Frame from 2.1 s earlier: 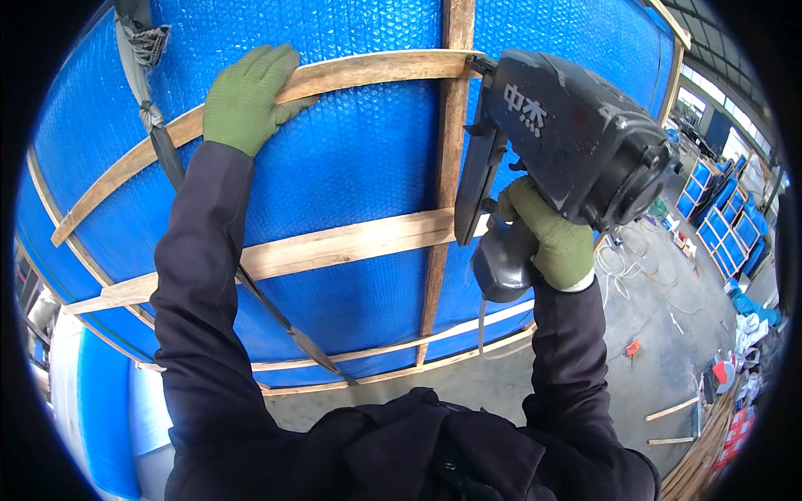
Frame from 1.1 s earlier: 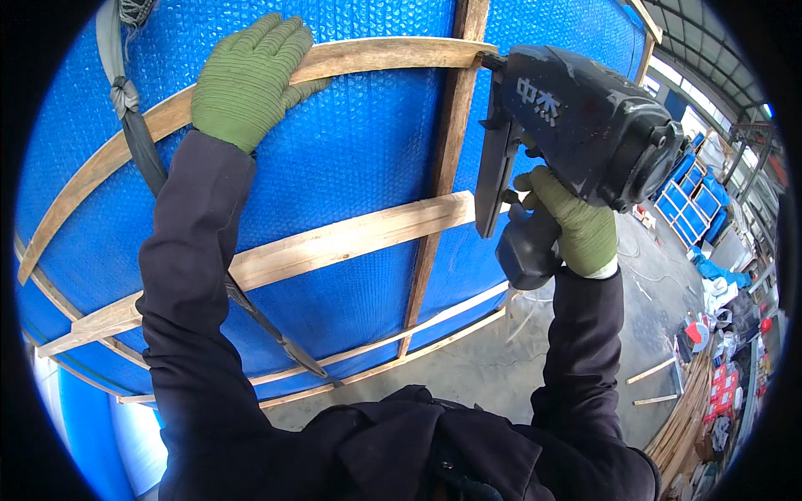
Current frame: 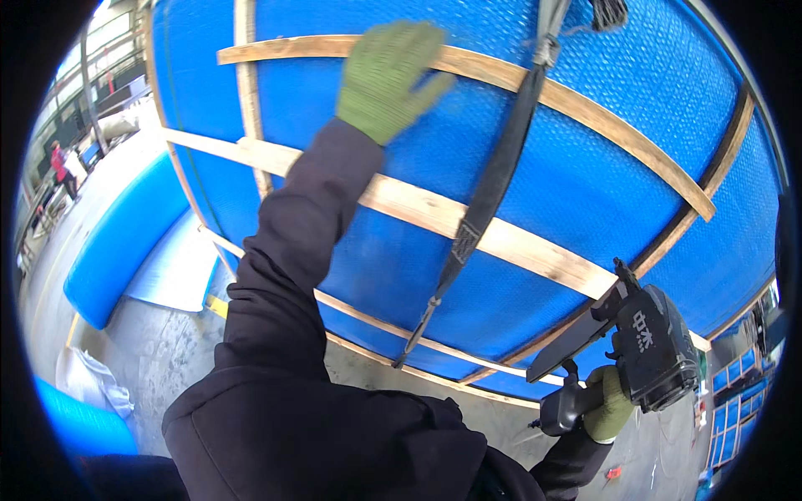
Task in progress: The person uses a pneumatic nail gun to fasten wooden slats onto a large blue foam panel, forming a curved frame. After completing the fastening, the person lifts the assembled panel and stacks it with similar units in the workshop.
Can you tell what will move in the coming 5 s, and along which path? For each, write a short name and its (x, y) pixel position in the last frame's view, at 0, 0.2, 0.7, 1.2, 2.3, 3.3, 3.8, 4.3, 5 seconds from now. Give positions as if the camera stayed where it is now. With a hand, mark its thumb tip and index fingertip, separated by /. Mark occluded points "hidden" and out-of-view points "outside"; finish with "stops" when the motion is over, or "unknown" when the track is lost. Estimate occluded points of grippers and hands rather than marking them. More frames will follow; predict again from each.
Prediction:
black pneumatic nail gun: (633, 351) (608, 357) (488, 372) (300, 196) (225, 75) (331, 271) (334, 322) (340, 315) (329, 303)
pale wooden slat: (439, 213) (439, 213) (439, 213) (439, 213) (439, 213) (374, 179) (396, 199) (391, 128) (362, 125)
brown wooden slat: (508, 75) (508, 75) (493, 61) (491, 54) (379, 23) (481, 49) stops
white air hose: hidden (493, 445) hidden hidden (274, 228) (369, 356) (413, 404) stops
left hand: (445, 77)/(441, 33) (291, 76)/(277, 40) (247, 60)/(235, 59) (248, 50)/(249, 39) (247, 51)/(251, 43) (309, 178)/(316, 143) (313, 178)/(320, 154) (306, 135)/(310, 113) (297, 121)/(300, 96)
right hand: (605, 369)/(604, 366) (582, 380)/(580, 371) (440, 388)/(458, 371) (257, 249)/(272, 225) (221, 123)/(218, 120) (299, 282)/(315, 276) (304, 325)/(333, 324) (311, 321)/(337, 315) (303, 314)/(322, 304)

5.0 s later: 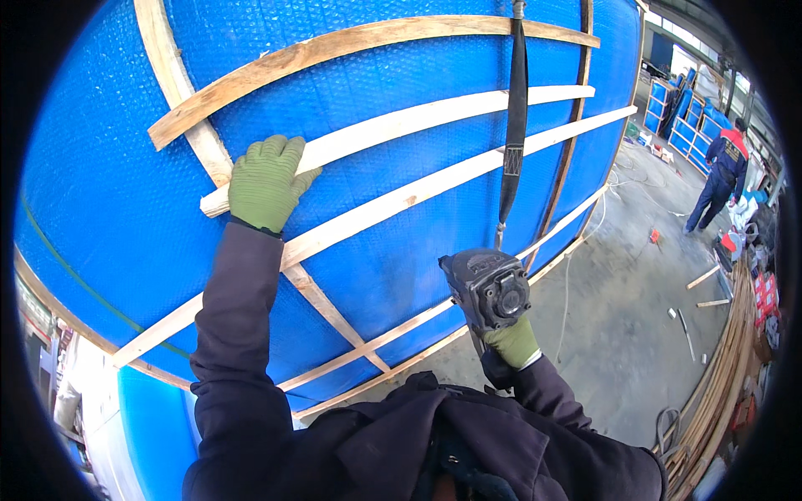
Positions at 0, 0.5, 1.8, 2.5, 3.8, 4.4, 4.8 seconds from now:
black pneumatic nail gun: (486, 292) (522, 267) (640, 118) (632, 113) (627, 109) (624, 116) (623, 115)
pale wooden slat: (420, 116) (431, 87) (410, 110) (427, 130) (447, 104) (444, 107) (440, 107)
white air hose: (566, 294) (566, 294) hidden (562, 219) (564, 219) hidden hidden
left hand: (312, 170)/(299, 139) (307, 158)/(299, 124) (279, 177)/(266, 142) (278, 184)/(264, 151) (277, 184)/(258, 153) (324, 160)/(310, 126) (319, 164)/(301, 132)
right hand: (477, 325)/(480, 301) (503, 299)/(510, 274) (637, 123)/(633, 117) (628, 116)/(624, 109) (626, 114)/(618, 106) stops

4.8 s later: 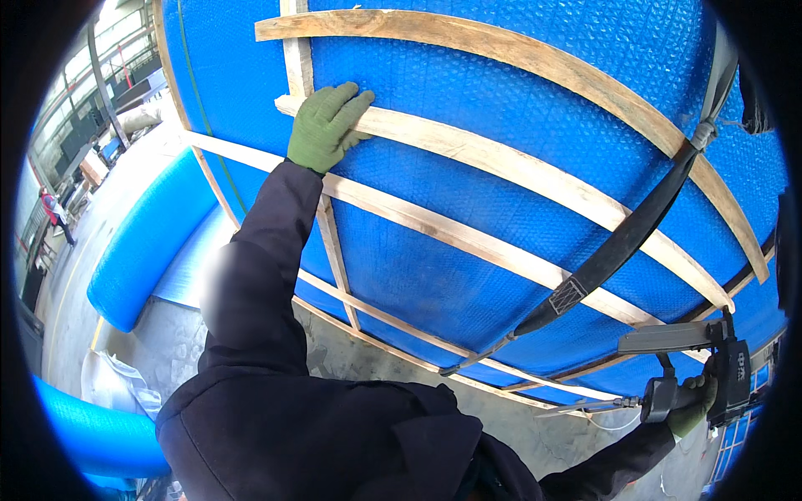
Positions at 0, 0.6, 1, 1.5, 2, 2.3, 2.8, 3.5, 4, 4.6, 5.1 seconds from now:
black pneumatic nail gun: (714, 376) (711, 374) (714, 373) (661, 418) (472, 362) (342, 270) (324, 211) (306, 215) (299, 218) (293, 209) (294, 203)
pale wooden slat: (539, 175) (584, 198) (594, 198) (539, 165) (383, 124) (384, 121) (376, 119) stops
left hand: (371, 132)/(370, 94) (345, 125)/(345, 94) (339, 121)/(338, 90) (351, 123)/(354, 85) (299, 116)/(286, 73) (296, 111)/(293, 74) (295, 114)/(289, 88) (261, 132)/(258, 127) (254, 147)/(253, 139) (259, 148)/(254, 149) (258, 147)/(254, 149)
right hand: (713, 381)/(714, 364) (710, 388)/(711, 373) (710, 379)/(713, 362) (650, 425)/(656, 402) (424, 383)/(466, 348) (301, 297)/(314, 293) (287, 253)/(299, 230) (286, 238)/(296, 220) (280, 235)/(290, 219) (278, 231)/(287, 217) (277, 228)/(285, 215)

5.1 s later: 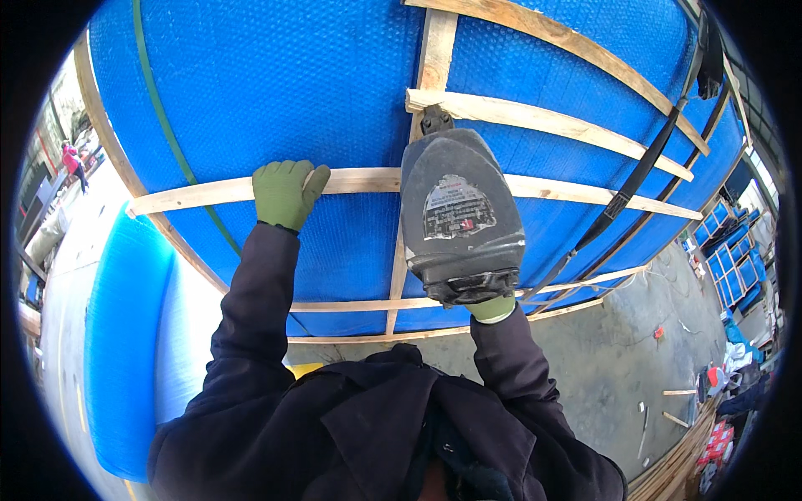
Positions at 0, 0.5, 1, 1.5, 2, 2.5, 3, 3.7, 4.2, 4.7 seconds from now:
black pneumatic nail gun: (459, 213) (498, 222) (586, 104) (557, 82) (562, 72) (562, 77) (618, 176) (719, 283) (718, 249) (708, 217)
white air hose: hidden hidden hidden (511, 272) (498, 284) (500, 285) (604, 312) (663, 326) (671, 300) (677, 264)
left hand: (323, 171)/(310, 176) (325, 171)/(310, 174) (325, 169)/(309, 177) (325, 172)/(313, 179) (321, 172)/(314, 177) (321, 173)/(317, 176) (315, 172)/(308, 170) (592, 145)/(592, 127) (647, 146)/(624, 124) (651, 127)/(639, 121)
right hand: (446, 247)/(448, 230) (469, 251)/(471, 235) (542, 169)/(541, 156) (515, 132)/(516, 130) (517, 125)/(514, 116) (516, 135)/(513, 121) (563, 230)/(573, 204) (713, 290)/(714, 280) (715, 253)/(714, 244) (705, 222)/(701, 214)

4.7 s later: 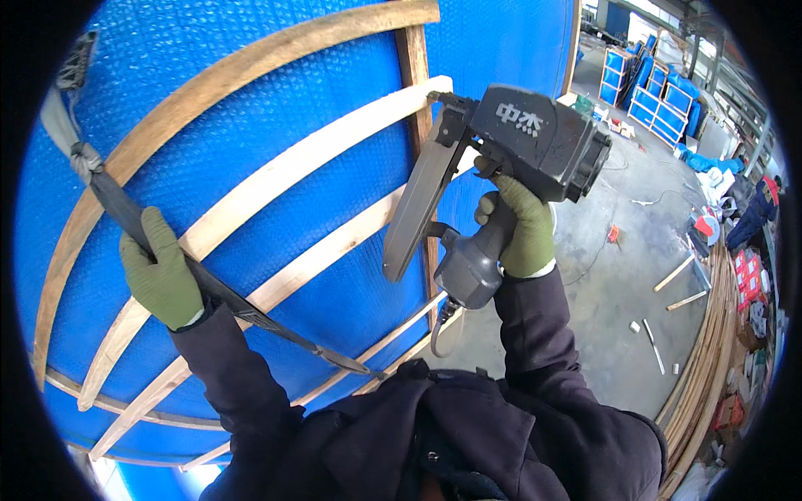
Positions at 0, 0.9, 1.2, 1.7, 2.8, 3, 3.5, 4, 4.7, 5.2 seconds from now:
black pneumatic nail gun: (514, 153) (517, 149) (532, 150) (560, 53) (535, 62) (536, 58) (542, 56) (562, 263) (609, 351) (622, 383)
white air hose: (436, 341) (504, 324) (519, 331) (543, 278) (529, 271) (528, 272) (537, 272) (585, 348) (600, 374) (603, 314)
left hand: (152, 212)/(151, 214) (142, 220)/(141, 226) (145, 218)/(146, 227) (149, 217)/(150, 224) (148, 220)/(146, 222) (148, 220)/(146, 223) (149, 217)/(146, 219) (153, 213)/(140, 220) (377, 220)/(352, 200) (630, 363)/(627, 360)
right hand: (502, 176)/(493, 157) (489, 203)/(485, 186) (505, 192)/(496, 177) (537, 89)/(529, 78) (506, 102)/(497, 92) (511, 96)/(497, 81) (518, 93)/(507, 90) (549, 293)/(553, 275) (542, 457)/(543, 459) (611, 396)/(608, 398)

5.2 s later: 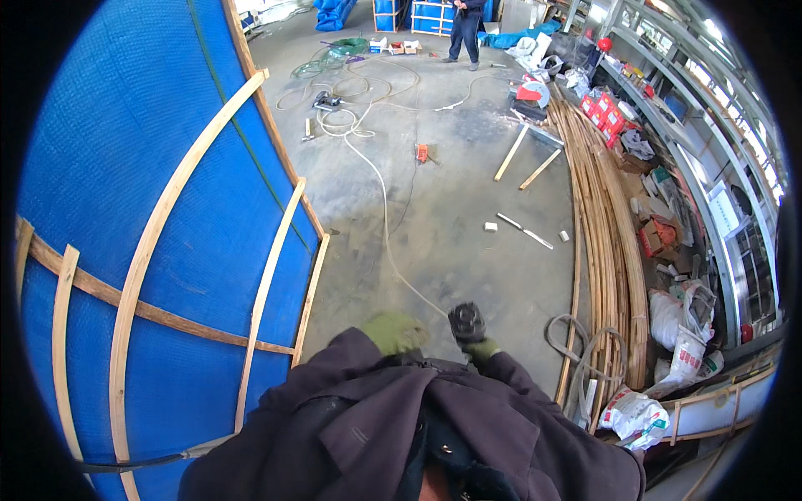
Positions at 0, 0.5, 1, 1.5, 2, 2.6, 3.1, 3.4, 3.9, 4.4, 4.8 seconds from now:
black pneumatic nail gun: (467, 326) (436, 190) (407, 187) (355, 166) (359, 132) (358, 107) (355, 83) (351, 74) (352, 87) (364, 92) (364, 92)
white air hose: (399, 273) (391, 229) (422, 210) (397, 142) (382, 109) (370, 79) (365, 58) (369, 60) (372, 73) (388, 71) (388, 71)
left hand: (422, 340)/(422, 333) (453, 248)/(459, 264) (409, 174)/(419, 184) (367, 149)/(368, 149) (343, 120)/(342, 119) (338, 94)/(337, 93) (338, 65)/(336, 65) (338, 50)/(336, 50) (355, 85)/(354, 89) (380, 97)/(380, 99) (380, 97)/(381, 98)
right hand: (460, 348)/(462, 348) (424, 184)/(425, 186) (407, 167)/(405, 178) (416, 137)/(415, 151) (436, 125)/(439, 133) (435, 124)/(438, 127) (427, 82)/(428, 83) (429, 92)/(430, 97) (407, 91)/(414, 102) (411, 129)/(426, 135) (411, 141)/(421, 142)

